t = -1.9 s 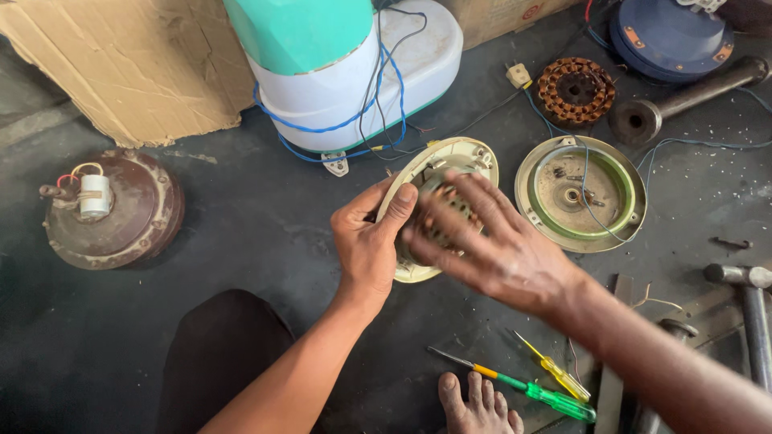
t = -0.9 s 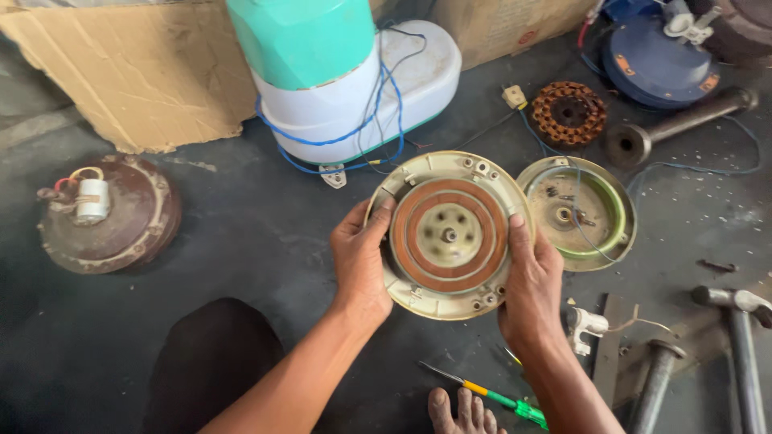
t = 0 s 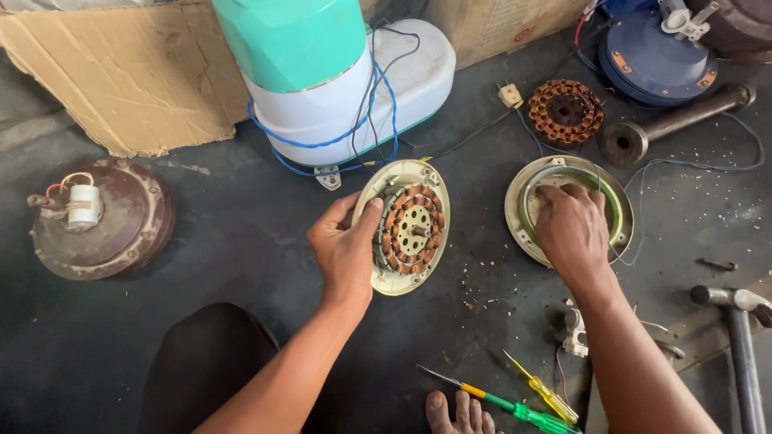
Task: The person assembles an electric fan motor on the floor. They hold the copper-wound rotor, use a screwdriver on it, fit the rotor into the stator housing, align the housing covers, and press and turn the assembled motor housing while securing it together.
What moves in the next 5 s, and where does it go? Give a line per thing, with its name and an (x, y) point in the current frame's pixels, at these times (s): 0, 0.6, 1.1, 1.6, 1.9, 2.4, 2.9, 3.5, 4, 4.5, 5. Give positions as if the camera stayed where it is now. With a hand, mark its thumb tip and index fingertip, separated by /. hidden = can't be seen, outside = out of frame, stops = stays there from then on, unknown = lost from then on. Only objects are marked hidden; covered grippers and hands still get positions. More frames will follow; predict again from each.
cream motor housing with copper-wound rotor: (405, 228) (417, 230) (425, 231) (422, 231) (421, 230) (422, 230) (424, 229) (426, 228) (428, 229) stops
left hand: (376, 202)/(374, 193) (399, 210)/(398, 199) (409, 214)/(406, 200) (404, 211)/(402, 198) (403, 209)/(399, 196) (403, 208)/(400, 196) (404, 207)/(401, 195) (409, 206)/(408, 197) (411, 206)/(408, 195) (414, 204)/(410, 192) (422, 202)/(418, 199)
right hand: (549, 203)/(542, 189) (463, 254)/(466, 229) (458, 228)/(462, 266) (577, 224)/(579, 209) (581, 223)/(583, 207) (447, 257)/(455, 230) (442, 250)/(449, 225) (438, 259)/(455, 228) (441, 245)/(451, 231) (445, 258)/(455, 228) (451, 237)/(456, 257)

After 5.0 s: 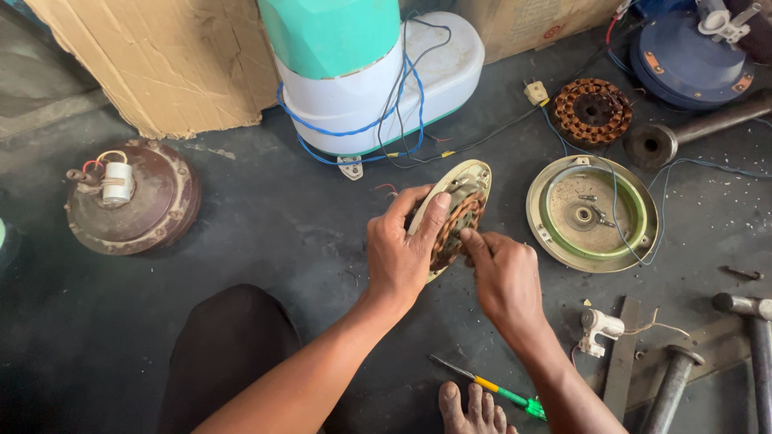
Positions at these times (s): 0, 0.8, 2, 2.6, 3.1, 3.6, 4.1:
left hand: (444, 196)/(439, 193) (461, 208)/(450, 196) (456, 199)/(449, 193) (452, 197)/(451, 195) (454, 196)/(454, 194) (433, 189)/(432, 190) (434, 192)/(428, 189)
right hand: (467, 233)/(471, 254) (489, 224)/(473, 268) (474, 241)/(481, 253) (465, 236)/(495, 200) (479, 214)/(476, 208) (459, 232)/(472, 210) (501, 279)/(490, 298)

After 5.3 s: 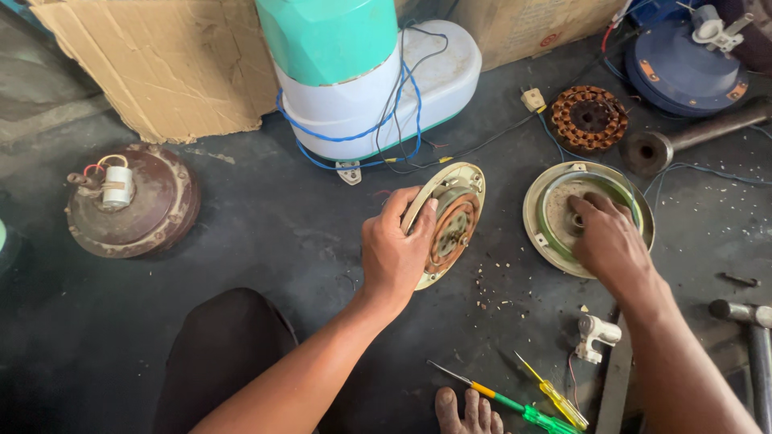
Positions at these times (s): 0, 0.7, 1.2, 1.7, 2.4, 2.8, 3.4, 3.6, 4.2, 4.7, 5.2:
green metal ring: (590, 218) (590, 218) (590, 218) (590, 218) (590, 218) (590, 218) (590, 218) (590, 218) (590, 218) (599, 218) (705, 226)
bunch of small metal screws: hidden hidden hidden hidden hidden (651, 243) (576, 311) (554, 330) stops
left hand: (434, 202)/(428, 194) (429, 199)/(424, 191) (429, 199)/(424, 187) (429, 197)/(423, 183) (438, 200)/(430, 185) (433, 200)/(426, 184) (432, 199)/(426, 182) (431, 198)/(423, 183) (428, 198)/(419, 182) (430, 201)/(423, 184) (423, 197)/(415, 180)
right hand: (586, 236)/(572, 197) (596, 228)/(602, 223) (598, 227)/(599, 223) (587, 233)/(597, 230) (597, 226)/(599, 224) (664, 245)/(642, 227) (554, 311)/(544, 297) (571, 287)/(578, 287) (581, 257)/(626, 248) (548, 260)/(575, 245) (733, 265)/(745, 221)

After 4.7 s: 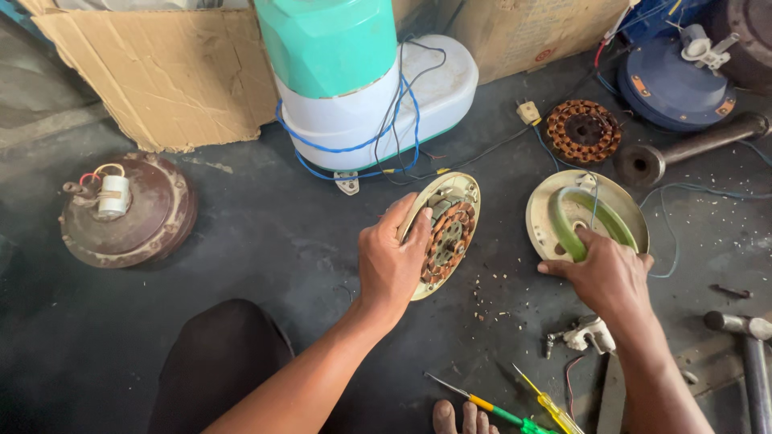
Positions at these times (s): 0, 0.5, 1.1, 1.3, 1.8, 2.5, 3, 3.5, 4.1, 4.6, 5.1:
cream motor housing with copper-wound rotor: (443, 236) (440, 235) (439, 235) (440, 234) (435, 233) (438, 236) (430, 236) (428, 239) (492, 287) (493, 301) (481, 306)
green metal ring: (594, 229) (697, 239) (480, 393) (483, 362) (460, 242) (440, 242) (436, 238) (431, 240) (498, 286) (503, 299) (489, 305)
left hand: (427, 212)/(421, 195) (420, 208)/(412, 191) (422, 206)/(417, 190) (423, 206)/(420, 195) (405, 201)/(416, 207) (394, 198)/(407, 209) (403, 196)/(410, 198) (391, 198)/(399, 197) (431, 242)/(443, 248) (449, 298)/(466, 284) (452, 328)/(469, 317)
right hand: (544, 271)/(570, 255) (726, 278)/(736, 235) (493, 362)/(449, 313) (497, 425)/(501, 358) (433, 290)/(439, 243) (423, 296)/(431, 243) (411, 302)/(450, 187) (430, 262)/(466, 187) (606, 257)/(540, 258) (617, 265)/(548, 263) (607, 270)/(532, 278)

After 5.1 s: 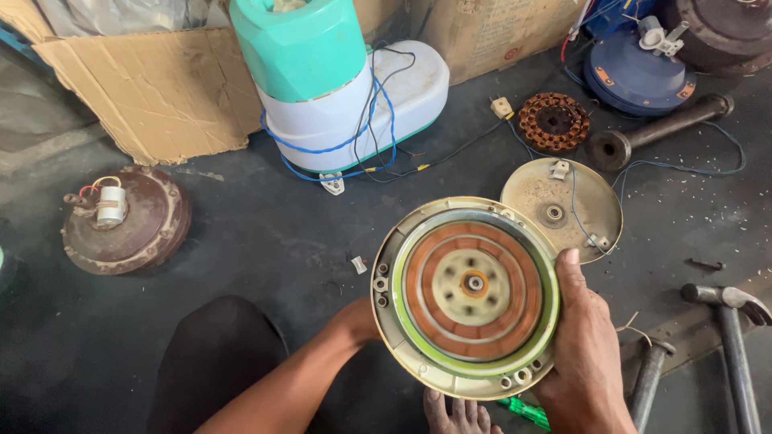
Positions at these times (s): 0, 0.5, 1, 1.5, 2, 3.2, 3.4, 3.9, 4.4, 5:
cream motor housing with copper-wound rotor: (468, 294) (473, 289) (498, 270) (490, 276) (487, 287) (446, 253) (447, 250) (424, 253) (407, 250) (408, 250)
green metal ring: (475, 293) (476, 288) (502, 270) (488, 278) (489, 288) (452, 260) (453, 258) (430, 255) (411, 248) (411, 248)
thin blue wire with cream plug: (628, 169) (628, 169) (628, 169) (628, 169) (628, 169) (628, 169) (628, 169) (628, 169) (628, 169) (616, 187)
left hand: (444, 319)/(460, 308) (449, 280)/(457, 277) (437, 282)/(448, 225) (453, 331)/(437, 228) (443, 268)/(439, 234) (428, 231)/(423, 239) (437, 236)/(426, 238) (396, 208)/(402, 220) (365, 200)/(381, 230) (366, 201)/(386, 230)
right hand: (579, 248)/(512, 263) (547, 276)/(540, 252) (589, 244)/(545, 232) (528, 317)/(534, 238) (509, 350)/(525, 268) (415, 306)/(475, 212) (410, 301)/(480, 210) (521, 260)/(518, 255) (581, 249)/(590, 239) (614, 252)/(608, 209)

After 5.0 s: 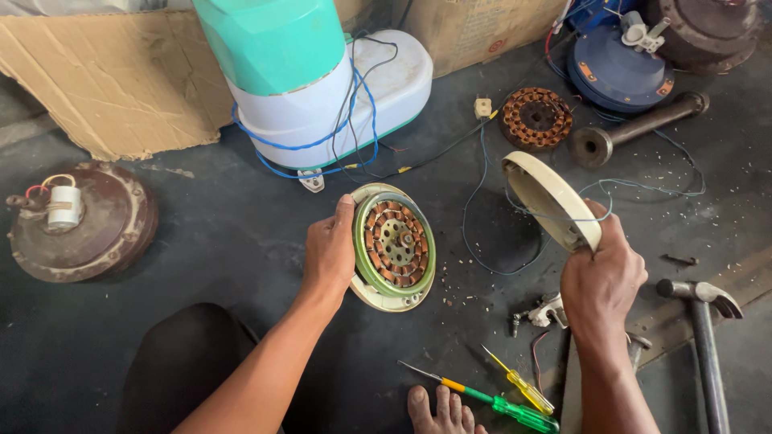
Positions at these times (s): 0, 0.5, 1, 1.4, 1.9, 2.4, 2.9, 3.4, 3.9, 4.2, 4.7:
cream motor housing with copper-wound rotor: (391, 247) (390, 247) (387, 246) (385, 246) (382, 242) (386, 244) (386, 248) (319, 250) (357, 243) (370, 249) (383, 269)
green metal ring: (394, 245) (395, 245) (393, 243) (391, 242) (388, 239) (392, 242) (392, 244) (329, 255) (363, 241) (382, 249) (400, 268)
round cream motor cover: (551, 203) (616, 205) (616, 218) (553, 261) (498, 297) (586, 220) (652, 234) (725, 306) (575, 298) (504, 286) (445, 265)
thin blue wire with cream plug: (597, 184) (531, 303) stops
left hand: (347, 198)/(368, 226) (347, 198)/(373, 215) (333, 212)/(374, 214) (367, 236)/(393, 250) (376, 227)/(402, 227) (373, 228)/(397, 221) (381, 222)/(408, 218) (371, 236)/(406, 257) (357, 207)/(391, 214) (357, 216)/(389, 221) (363, 231)/(393, 201)
right hand: (594, 248)/(588, 205) (643, 241)/(636, 230) (620, 255)/(620, 234) (584, 314)/(549, 290) (525, 343)/(511, 314) (616, 260)/(630, 238) (636, 286)/(667, 244) (677, 293)/(674, 234) (537, 254)/(520, 224) (504, 256)/(485, 233) (481, 257)/(459, 240)

